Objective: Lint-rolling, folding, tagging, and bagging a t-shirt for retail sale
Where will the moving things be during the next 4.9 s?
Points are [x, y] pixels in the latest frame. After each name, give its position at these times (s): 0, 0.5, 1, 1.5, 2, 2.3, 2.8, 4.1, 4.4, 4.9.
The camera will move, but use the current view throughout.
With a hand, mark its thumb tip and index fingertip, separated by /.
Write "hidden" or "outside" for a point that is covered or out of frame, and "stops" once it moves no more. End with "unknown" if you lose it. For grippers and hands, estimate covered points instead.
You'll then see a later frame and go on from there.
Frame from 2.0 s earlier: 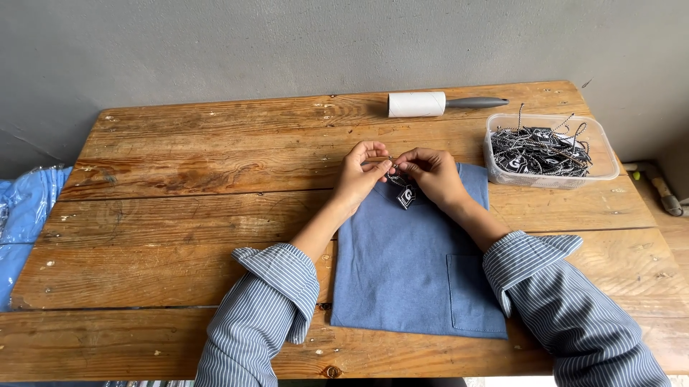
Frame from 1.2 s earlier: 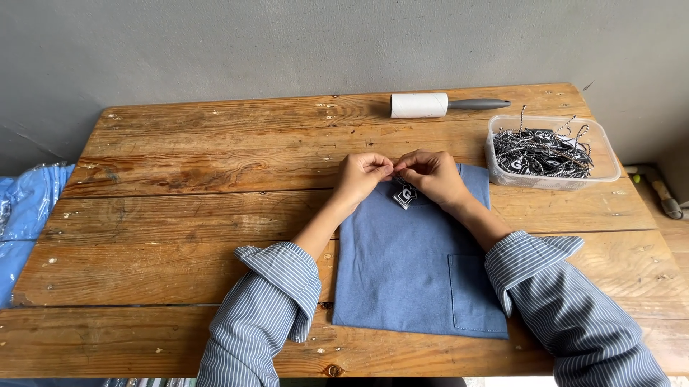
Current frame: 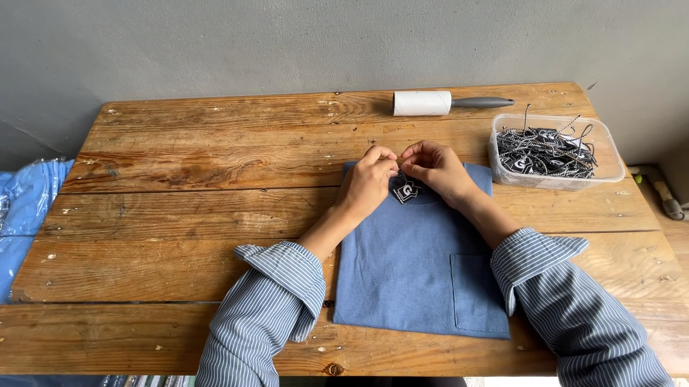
left hand: [399, 171]/[396, 174] [404, 180]/[399, 182] [395, 193]/[398, 180] [389, 201]/[410, 177] [390, 227]/[386, 183] [378, 306]/[369, 234] [372, 322]/[356, 262] outside outside outside
right hand: [402, 171]/[401, 157] [408, 161]/[409, 154] [413, 161]/[411, 152] [430, 211]/[417, 199] [425, 241]/[428, 191] [428, 310]/[421, 249] [492, 359]/[483, 289] outside outside/[615, 384] outside

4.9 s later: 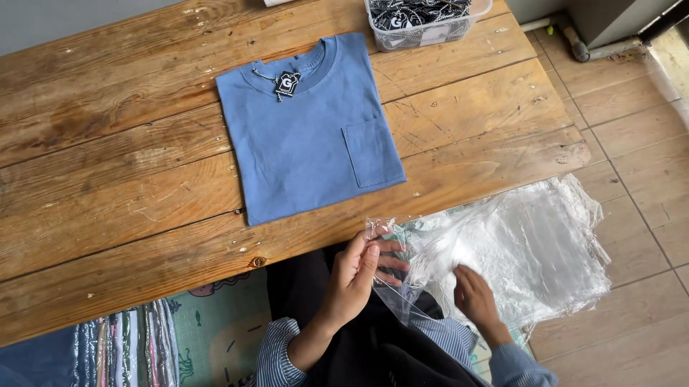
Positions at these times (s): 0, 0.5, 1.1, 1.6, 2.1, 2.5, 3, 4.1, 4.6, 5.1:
blue pocket t-shirt: [308, 129] [308, 129] [308, 129] [308, 129] [308, 129] [308, 129] [308, 129] [286, 149] [357, 155] [356, 143]
black hang tag with string: [286, 84] [286, 84] [286, 84] [286, 84] [286, 84] [286, 84] [286, 84] [279, 97] [399, 123] hidden
clear plastic bag: [447, 258] [394, 265] [244, 171] [211, 148] [199, 142] [198, 142] [197, 138] [140, 125] [132, 126] [101, 122]
left hand: [378, 248]/[391, 231] [295, 255]/[310, 234] [99, 108]/[104, 93] [118, 134]/[104, 91] [106, 150]/[103, 119] [107, 149]/[102, 117] [105, 146]/[98, 114] [216, 247]/[212, 165] [185, 199]/[187, 184] [146, 176]/[162, 164]
right hand: [460, 283]/[453, 269] [469, 257]/[485, 240] [567, 118]/[553, 111] [319, 88]/[306, 57] [296, 125]/[291, 114] [299, 124]/[296, 110] [303, 115]/[299, 109] [321, 168]/[310, 162] [373, 209]/[356, 161] [343, 148]/[331, 116]

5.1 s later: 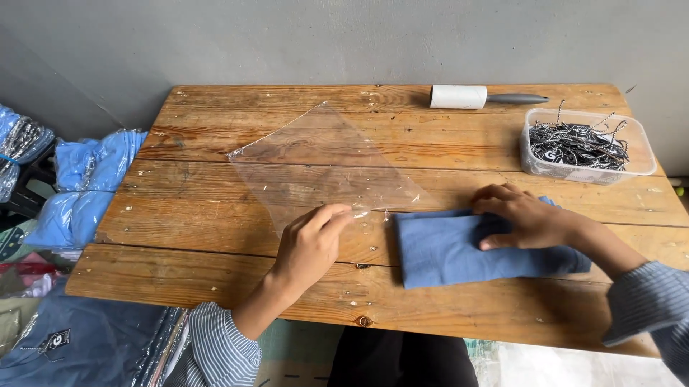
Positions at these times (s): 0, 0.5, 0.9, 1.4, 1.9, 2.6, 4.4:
blue pocket t-shirt: [487, 245] [512, 265] [484, 243] [464, 239] [469, 214] [445, 202] [340, 192]
clear plastic bag: [323, 172] [356, 153] [398, 156] [426, 183] [439, 195] [425, 196] [330, 190]
left hand: [332, 220]/[350, 216] [360, 213]/[385, 190] [374, 216]/[397, 169] [424, 265]/[478, 231] [480, 284]/[517, 255] [496, 291]/[520, 269] [429, 188]/[441, 177]
right hand: [483, 248]/[473, 215] [509, 261]/[527, 251] [488, 229]/[507, 228] [472, 210]/[477, 208] [456, 225]/[451, 209] [441, 209]/[448, 196] [329, 243]/[310, 201]

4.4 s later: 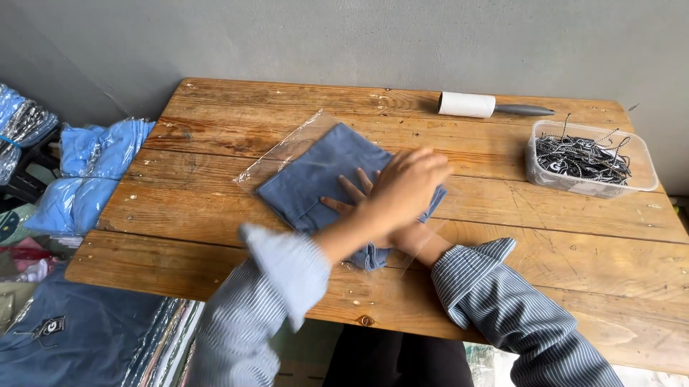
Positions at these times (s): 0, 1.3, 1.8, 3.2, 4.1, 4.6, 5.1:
blue pocket t-shirt: [347, 191] [388, 185] [396, 170] [415, 166] [425, 254] [422, 245] [423, 245]
black hang tag with string: hidden [397, 204] [422, 187] [446, 186] hidden hidden hidden
clear plastic bag: [339, 188] [388, 187] [399, 178] [420, 176] [423, 243] [423, 237] [423, 245]
left hand: [437, 191]/[449, 181] [331, 208]/[308, 183] [377, 259]/[373, 212] [433, 254]/[435, 240] [370, 150]/[373, 136] [378, 144]/[378, 136] [368, 173]/[375, 162]
right hand: [334, 241]/[318, 198] [349, 240]/[329, 219] [396, 228]/[363, 213] [548, 184]/[492, 174] [484, 151]/[484, 146] [478, 148]/[483, 139] [487, 192]/[480, 191]

